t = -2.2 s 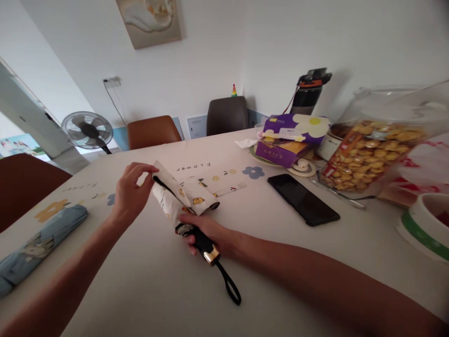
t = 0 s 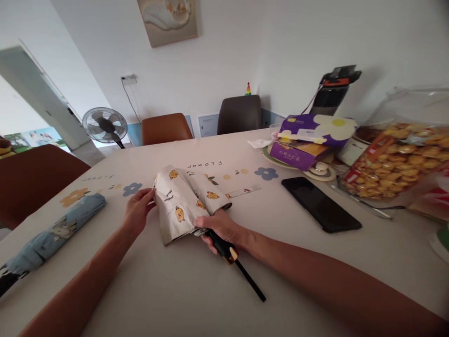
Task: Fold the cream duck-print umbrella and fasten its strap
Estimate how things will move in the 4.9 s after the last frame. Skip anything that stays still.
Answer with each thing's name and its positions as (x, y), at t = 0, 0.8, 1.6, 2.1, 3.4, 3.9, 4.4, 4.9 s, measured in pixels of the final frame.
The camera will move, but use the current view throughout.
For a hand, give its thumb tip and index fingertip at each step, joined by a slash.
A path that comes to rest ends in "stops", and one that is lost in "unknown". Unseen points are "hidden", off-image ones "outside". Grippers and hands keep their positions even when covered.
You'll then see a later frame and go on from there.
cream duck-print folding umbrella: (189, 208) (193, 209) (189, 207) (211, 193) (200, 202) (197, 202) (192, 205) (185, 213)
left hand: (154, 190)/(152, 191) (185, 198)/(191, 200) (182, 189)/(190, 188) (163, 173)/(158, 164) (184, 175)/(185, 172) (167, 207)/(171, 210) (167, 220)/(171, 225) (153, 194)/(155, 193)
right hand: (195, 222)/(202, 227) (193, 226)/(199, 231) (191, 222)/(195, 229) (201, 208)/(204, 219) (196, 208)/(197, 215) (204, 195)/(200, 216) (198, 206)/(204, 224) (192, 229)/(200, 236)

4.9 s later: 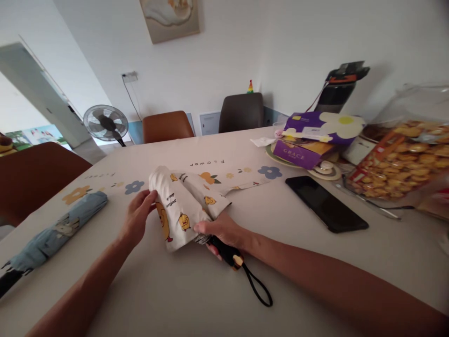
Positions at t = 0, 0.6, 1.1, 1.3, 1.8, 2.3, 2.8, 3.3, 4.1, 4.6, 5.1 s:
cream duck-print folding umbrella: (188, 212) (191, 208) (194, 207) (197, 206) (194, 207) (190, 207) (191, 207) (194, 211) (195, 212) (199, 204) (194, 204)
left hand: (155, 192)/(157, 191) (155, 197)/(153, 194) (185, 194)/(184, 198) (191, 193)/(194, 196) (192, 190)/(198, 188) (184, 186)/(193, 185) (147, 175)/(147, 174) (225, 195)/(233, 195) (215, 170)/(220, 168) (190, 166)/(199, 160) (161, 203)/(164, 210)
right hand: (196, 228)/(204, 235) (195, 226)/(203, 233) (196, 227)/(203, 234) (196, 225)/(204, 235) (196, 226)/(201, 233) (192, 221)/(197, 231) (192, 222)/(200, 231) (193, 228)/(197, 230) (191, 225)/(198, 229) (193, 220)/(200, 226) (191, 219)/(200, 225)

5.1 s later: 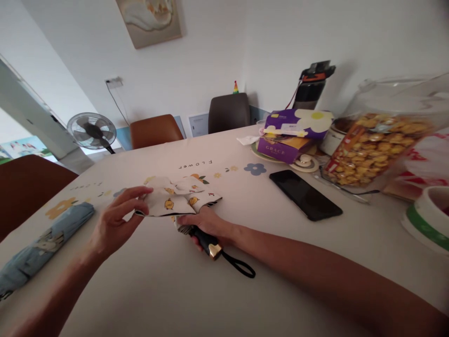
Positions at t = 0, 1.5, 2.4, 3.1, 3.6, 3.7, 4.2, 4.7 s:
left hand: (144, 209)/(148, 215) (123, 239)/(120, 252) (149, 182)/(153, 189) (149, 184)/(156, 191) (168, 187)/(166, 183) (181, 192)/(176, 187) (181, 188)/(182, 191) (176, 186)/(183, 185)
right hand: (177, 221)/(188, 226) (184, 218)/(194, 230) (183, 219)/(192, 230) (184, 219)/(193, 231) (187, 214)/(192, 227) (187, 215)/(192, 228) (186, 215)/(191, 228) (181, 225)/(187, 233)

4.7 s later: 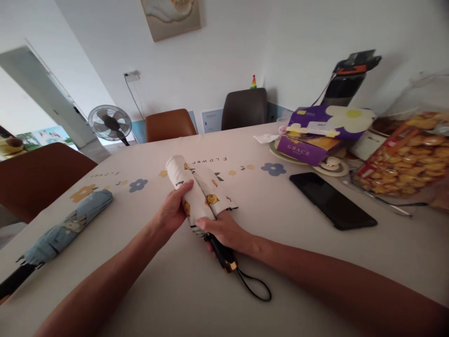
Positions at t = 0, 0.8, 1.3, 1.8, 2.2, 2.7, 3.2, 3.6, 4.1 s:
cream duck-print folding umbrella: (196, 202) (197, 201) (206, 194) (205, 195) (204, 199) (203, 201) (208, 195) (209, 194) (194, 196)
left hand: (194, 180)/(200, 180) (191, 180)/(200, 179) (175, 182)/(177, 182) (182, 179)/(182, 173) (234, 177)/(235, 172) (240, 187)/(232, 186) (196, 177)/(194, 179) (212, 186)/(218, 193) (201, 187)/(206, 186)
right hand: (197, 221)/(203, 229) (197, 216)/(200, 220) (207, 201)/(210, 209) (202, 210)/(207, 217) (201, 216)/(209, 222) (200, 218)/(208, 221) (203, 211)/(209, 221) (202, 211)/(208, 223) (200, 214)/(202, 221)

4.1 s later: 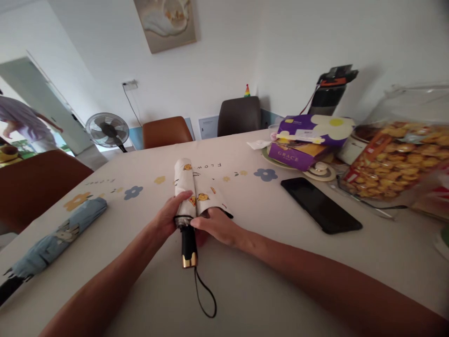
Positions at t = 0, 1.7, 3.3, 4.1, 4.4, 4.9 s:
cream duck-print folding umbrella: (187, 202) (205, 235) (195, 226) (203, 218) (208, 224) (206, 219)
left hand: (194, 193)/(199, 192) (213, 218)/(217, 236) (192, 232)/(199, 217) (187, 211)/(202, 190) (193, 210)/(209, 192) (190, 215)/(200, 197)
right hand: (192, 221)/(194, 228) (196, 195)/(187, 193) (201, 238)/(185, 198) (209, 227)/(211, 212) (216, 246)/(214, 229) (217, 228)/(211, 213)

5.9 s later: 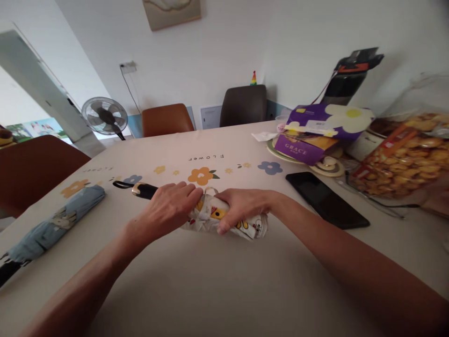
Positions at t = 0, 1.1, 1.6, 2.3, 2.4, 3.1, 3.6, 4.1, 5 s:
cream duck-print folding umbrella: (209, 211) (207, 204) (210, 208) (209, 198) (208, 197) (203, 202) (205, 207) (207, 207) (185, 189)
left hand: (191, 201)/(193, 200) (194, 208)/(201, 194) (193, 195)/(204, 186) (189, 192)/(204, 174) (194, 196)/(209, 174) (190, 188)/(196, 188) (192, 193)/(199, 187) (197, 201)/(199, 193) (188, 180)/(197, 193)
right hand: (221, 234)/(214, 219) (225, 209)/(210, 198) (215, 228)/(217, 214) (215, 219)/(210, 201) (217, 218)/(213, 199) (215, 218)/(213, 204) (212, 223)/(205, 220) (210, 211)/(210, 223) (206, 182)/(198, 179)

